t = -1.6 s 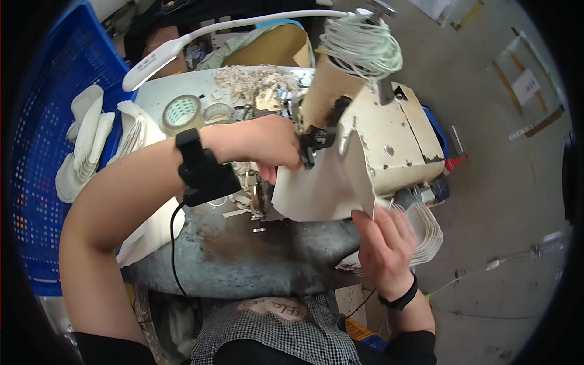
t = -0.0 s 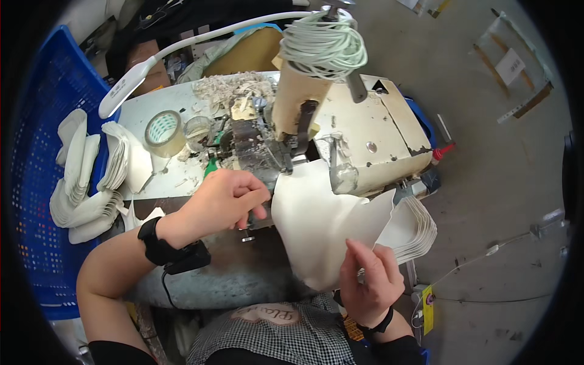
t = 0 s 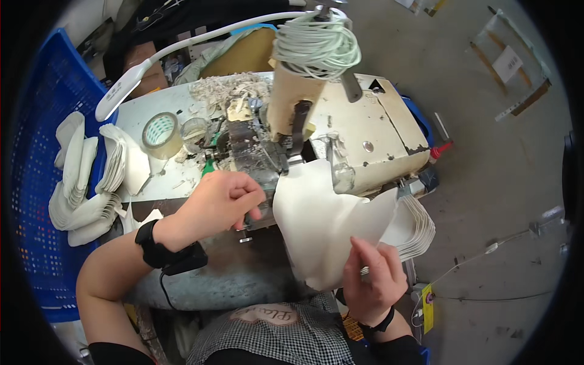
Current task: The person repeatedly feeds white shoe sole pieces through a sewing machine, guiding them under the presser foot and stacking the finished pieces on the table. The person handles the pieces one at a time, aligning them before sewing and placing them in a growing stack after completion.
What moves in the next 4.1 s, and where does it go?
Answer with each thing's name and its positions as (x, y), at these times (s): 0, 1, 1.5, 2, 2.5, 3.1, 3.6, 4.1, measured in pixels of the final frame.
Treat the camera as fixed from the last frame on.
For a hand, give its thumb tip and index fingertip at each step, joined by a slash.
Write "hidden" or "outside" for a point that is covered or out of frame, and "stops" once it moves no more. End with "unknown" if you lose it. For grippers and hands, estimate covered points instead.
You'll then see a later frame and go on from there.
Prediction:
white shoe piece: (324, 222) (414, 258) hidden hidden hidden hidden hidden hidden
white shoe piece: (137, 219) (137, 219) (137, 219) (137, 219) (167, 237) (253, 261) (268, 226) (295, 228)
left hand: (263, 197)/(261, 204) (366, 273)/(375, 228) (363, 267)/(379, 228) (233, 254)/(231, 232) (144, 275)/(135, 269) (249, 222)/(251, 205) (251, 182)/(243, 192) (274, 178)/(264, 188)
right hand: (353, 256)/(357, 239) (413, 261)/(415, 253) (362, 261)/(384, 240) (426, 271)/(429, 265) (236, 302)/(230, 275) (279, 262)/(276, 250) (304, 218)/(296, 222) (330, 202)/(328, 203)

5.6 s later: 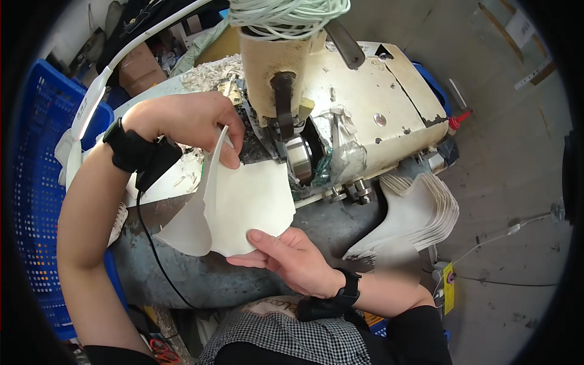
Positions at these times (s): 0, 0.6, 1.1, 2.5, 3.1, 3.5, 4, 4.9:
white shoe piece: (235, 205) (302, 203) (333, 186) (288, 227) (306, 219) (306, 213) (253, 220) (296, 187)
left hand: (232, 167)/(225, 156) (263, 158)/(262, 152) (270, 162)/(262, 158) (283, 191)/(280, 209) (288, 181)/(293, 205) (270, 164)/(287, 194) (231, 177)/(226, 173) (275, 162)/(267, 162)
right hand: (255, 235)/(233, 228) (312, 225)/(317, 194) (348, 193)/(348, 168) (321, 263)/(321, 251) (346, 236)/(343, 215) (350, 250)/(346, 231) (269, 284)/(257, 278) (306, 245)/(307, 231)

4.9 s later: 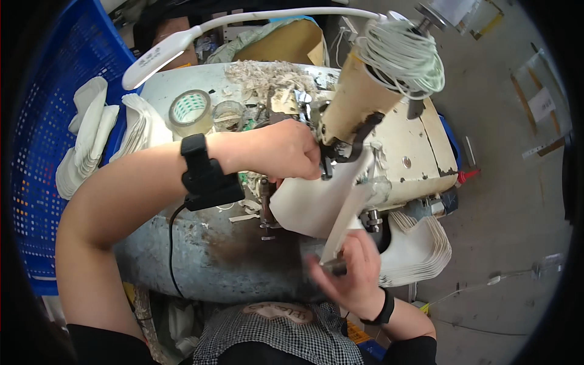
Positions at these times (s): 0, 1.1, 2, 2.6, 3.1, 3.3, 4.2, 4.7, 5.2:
white shoe piece: (327, 203) (311, 253) (451, 252) hidden hidden hidden hidden hidden hidden
stack of white shoe pieces: (415, 248) (415, 248) (415, 248) (415, 254) (421, 268) (421, 288) (123, 281) (111, 307) (136, 289)
left hand: (313, 176)/(302, 174) (282, 213)/(279, 218) (341, 257)/(341, 242) (388, 295)/(389, 235) (378, 295)/(417, 262) (371, 311)/(402, 282) (190, 325)/(163, 282) (131, 333)/(111, 297) (142, 324)/(139, 294)
right hand: (325, 256)/(331, 244) (308, 301)/(322, 291) (466, 287)/(478, 281) (405, 269)/(415, 260) (398, 281)/(412, 268) (391, 298)/(415, 282) outside/(125, 362) (168, 344)/(130, 333) (160, 323)/(136, 306)

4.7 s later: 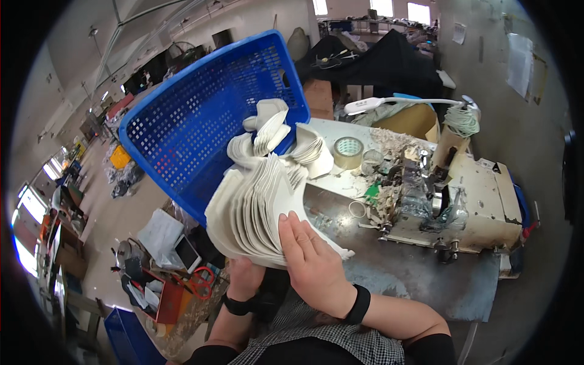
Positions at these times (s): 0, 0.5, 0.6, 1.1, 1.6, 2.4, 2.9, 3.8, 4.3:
stack of white shoe pieces: (265, 214) (280, 225) (284, 227) (277, 231) (294, 250) (296, 251) (314, 244) (303, 193) (302, 204)
thin pale rubber band: (358, 209) (358, 209) (358, 209) (356, 214) (338, 226) (287, 258) (362, 231) (313, 220) (314, 228)
left hand: (250, 248)/(252, 220) (256, 255)/(268, 238) (258, 256)/(270, 238) (245, 237)/(256, 229) (258, 244)/(280, 239) (309, 250)/(303, 231) (289, 219)/(301, 221) (282, 294)/(280, 256) (292, 302)/(287, 264)
right hand: (292, 256)/(288, 220) (276, 258)/(274, 233) (277, 259)/(273, 236) (354, 221)/(360, 218) (302, 225)/(300, 218) (310, 290)/(309, 244) (345, 229)/(332, 208) (290, 233)/(294, 216) (279, 238)/(283, 222)

